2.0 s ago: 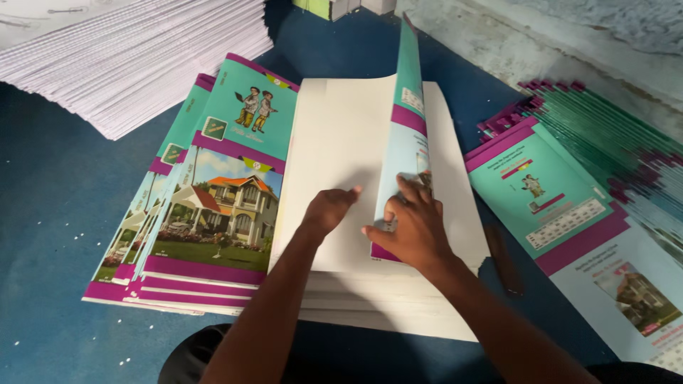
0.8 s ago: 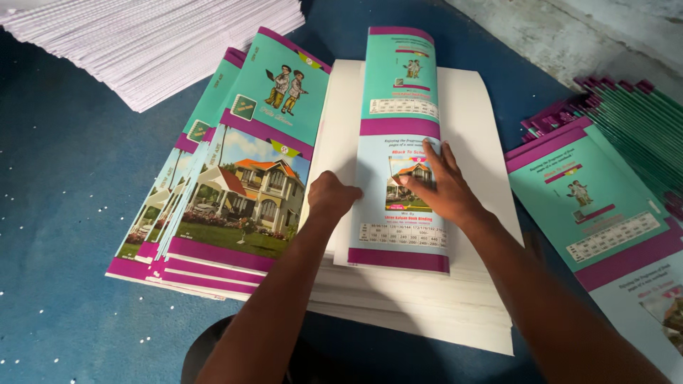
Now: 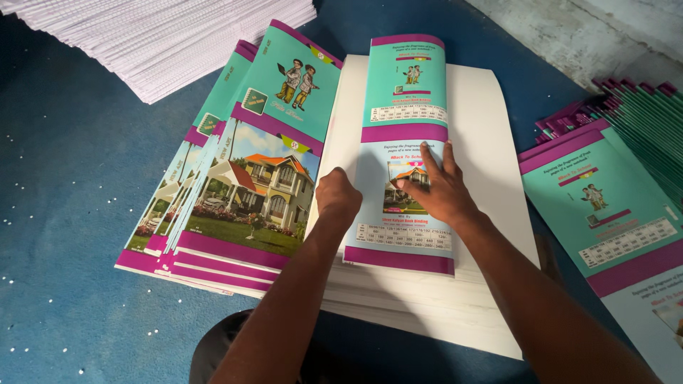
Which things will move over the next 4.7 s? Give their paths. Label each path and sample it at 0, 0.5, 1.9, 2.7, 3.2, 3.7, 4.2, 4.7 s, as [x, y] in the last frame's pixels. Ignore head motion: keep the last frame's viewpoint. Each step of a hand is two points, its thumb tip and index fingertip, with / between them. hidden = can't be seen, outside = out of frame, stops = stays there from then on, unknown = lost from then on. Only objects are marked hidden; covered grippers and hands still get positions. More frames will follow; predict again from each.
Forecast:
teal and magenta notebook cover with white pages: [403, 153] [404, 154] [401, 149] [396, 146] [395, 142] [394, 141] [393, 144] [395, 150]
brown wooden creasing block: [547, 256] [547, 256] [547, 256] [550, 262] [551, 265] [564, 232] [459, 199] [450, 196]
left hand: [349, 195]/[344, 187] [353, 198]/[343, 189] [378, 202]/[372, 187] [384, 223]/[373, 192] [383, 220]/[373, 186] [381, 218]/[375, 178] [381, 220]/[383, 164] [383, 228]/[388, 173]
right hand: [398, 186]/[426, 145] [398, 187]/[426, 147] [393, 195]/[414, 157] [456, 206]/[454, 185] [529, 264]/[543, 229] [546, 222]/[553, 209] [456, 211]/[452, 187] [449, 211]/[435, 190]

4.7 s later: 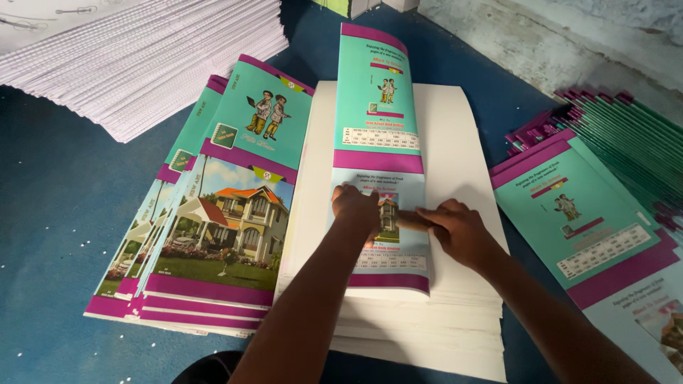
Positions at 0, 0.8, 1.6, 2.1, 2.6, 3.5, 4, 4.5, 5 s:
teal and magenta notebook cover with white pages: [379, 171] [383, 188] [387, 202] [389, 199] [385, 188] [379, 169] [379, 163] [375, 165] [372, 163]
brown wooden creasing block: [425, 222] [420, 153] [428, 111] [429, 123] [422, 164] [422, 219] [429, 214] [427, 264] [448, 278]
left hand: [368, 247]/[372, 193] [377, 242]/[377, 209] [376, 276]/[378, 232] [379, 268]/[381, 226] [380, 236]/[381, 207] [373, 237]/[367, 193] [372, 231]/[367, 186] [368, 229]/[362, 186] [422, 234]/[386, 196]
right hand: [431, 229]/[417, 209] [431, 163]/[420, 143] [427, 117]/[434, 103] [431, 132]/[433, 113] [427, 175]/[423, 158] [425, 227]/[413, 208] [431, 224]/[423, 204] [433, 273]/[417, 255] [452, 286]/[443, 273]

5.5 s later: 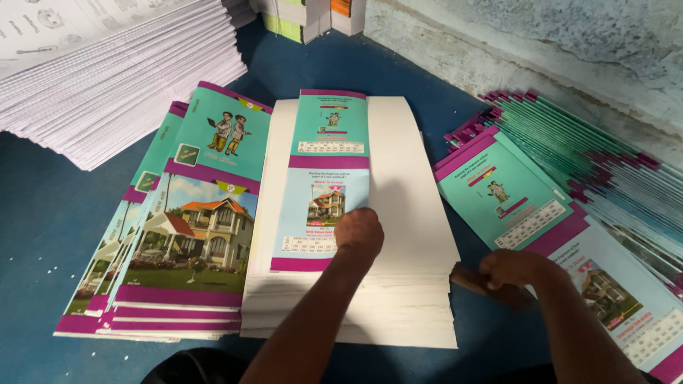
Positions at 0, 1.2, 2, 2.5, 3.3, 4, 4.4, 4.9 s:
teal and magenta notebook cover with white pages: [328, 173] [207, 174] [215, 178] stops
teal and magenta notebook cover with white pages: [393, 181] [393, 181] [348, 180] [348, 179] [350, 187] [349, 189] [356, 187] [362, 188]
brown wooden creasing block: [486, 286] [478, 305] stops
left hand: [372, 224]/[366, 225] [154, 191]/[161, 181] [216, 224]/[217, 223] [277, 243]/[258, 246] [278, 252]/[261, 254] [282, 262]/[257, 253] [286, 247]/[258, 230] [291, 243]/[279, 235]
right hand: [491, 288]/[480, 275] [442, 234]/[449, 233] [442, 243]/[452, 251] [439, 239]/[452, 243] [442, 249]/[454, 250] [441, 241]/[454, 236] [450, 225]/[455, 207] [458, 223]/[463, 194]

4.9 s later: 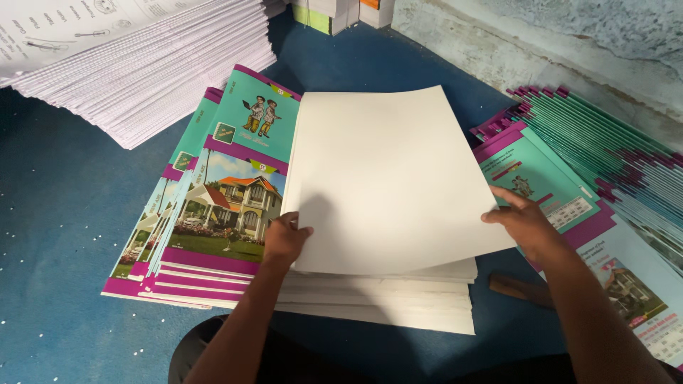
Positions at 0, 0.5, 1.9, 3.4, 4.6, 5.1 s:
teal and magenta notebook cover with white pages: [386, 178] [380, 182] [380, 163] [379, 180] [373, 174] [364, 172]
left hand: [312, 231]/[300, 223] [330, 235]/[316, 213] [349, 213]/[344, 220] [330, 225]/[327, 205] [368, 246]/[356, 206] [358, 245]/[359, 203]
right hand: [479, 218]/[485, 190] [442, 216]/[461, 189] [388, 191]/[404, 154] [372, 214]/[385, 176] [406, 217]/[400, 200] [492, 247]/[478, 238]

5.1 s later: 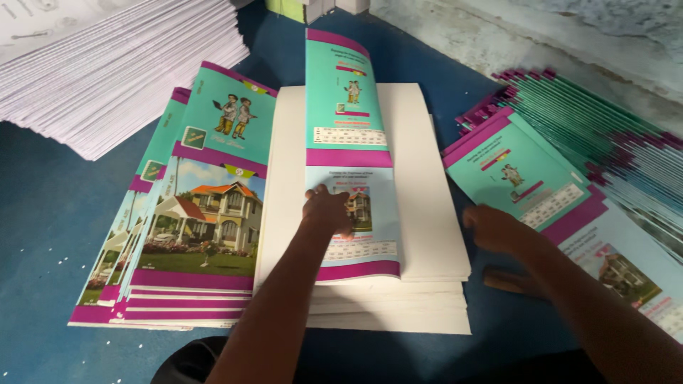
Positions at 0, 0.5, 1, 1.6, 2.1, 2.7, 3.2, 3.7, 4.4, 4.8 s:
teal and magenta notebook cover with white pages: [349, 165] [345, 165] [347, 166] [347, 170] [349, 174] [352, 187] [352, 196] [354, 203] [354, 199] [352, 190]
brown wooden creasing block: [512, 283] [511, 281] [501, 239] [400, 221] [388, 199] [384, 154] [383, 127] [384, 110] [386, 116] [386, 140]
left hand: [347, 240]/[346, 197] [343, 241]/[343, 195] [343, 242]/[343, 197] [344, 246]/[347, 195] [347, 253]/[350, 202] [349, 268]/[353, 213] [355, 282]/[353, 220] [355, 275]/[351, 230] [356, 271]/[353, 226] [350, 270]/[352, 214]
right hand: [480, 232]/[467, 224] [516, 293]/[509, 275] [490, 240]/[488, 229] [408, 232]/[385, 209] [403, 211]/[381, 195] [398, 171]/[380, 149] [398, 142]/[389, 121] [395, 124]/[390, 104] [395, 129]/[386, 112] [390, 154]/[382, 135]

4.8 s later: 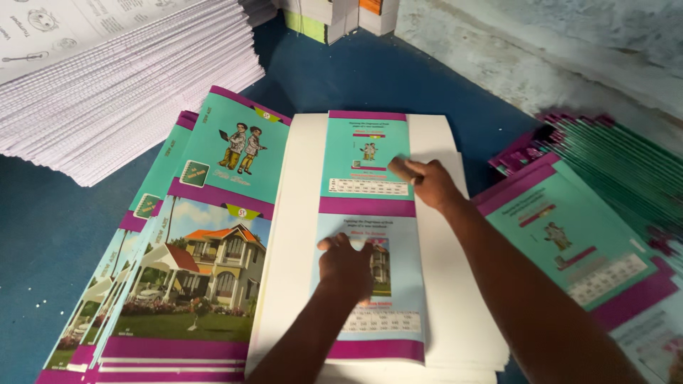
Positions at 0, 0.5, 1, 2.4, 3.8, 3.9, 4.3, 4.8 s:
teal and magenta notebook cover with white pages: [368, 217] [364, 204] [363, 196] [357, 193] [252, 164] [244, 171] [230, 182] [232, 181]
brown wooden creasing block: [410, 173] [404, 206] [402, 246] [454, 267] hidden hidden hidden hidden
left hand: [362, 303]/[367, 242] [362, 281]/[353, 231] [361, 265]/[347, 230] [404, 262]/[368, 218] [225, 179]/[220, 187] [213, 187]/[209, 192] [178, 218]/[165, 219] [272, 245]/[252, 231]
right hand: [410, 178]/[403, 158] [407, 210]/[393, 191] [411, 252]/[392, 235] [461, 279]/[450, 263] [452, 251]/[464, 259] [452, 254]/[465, 256] [448, 256]/[468, 246] [443, 261]/[466, 245]

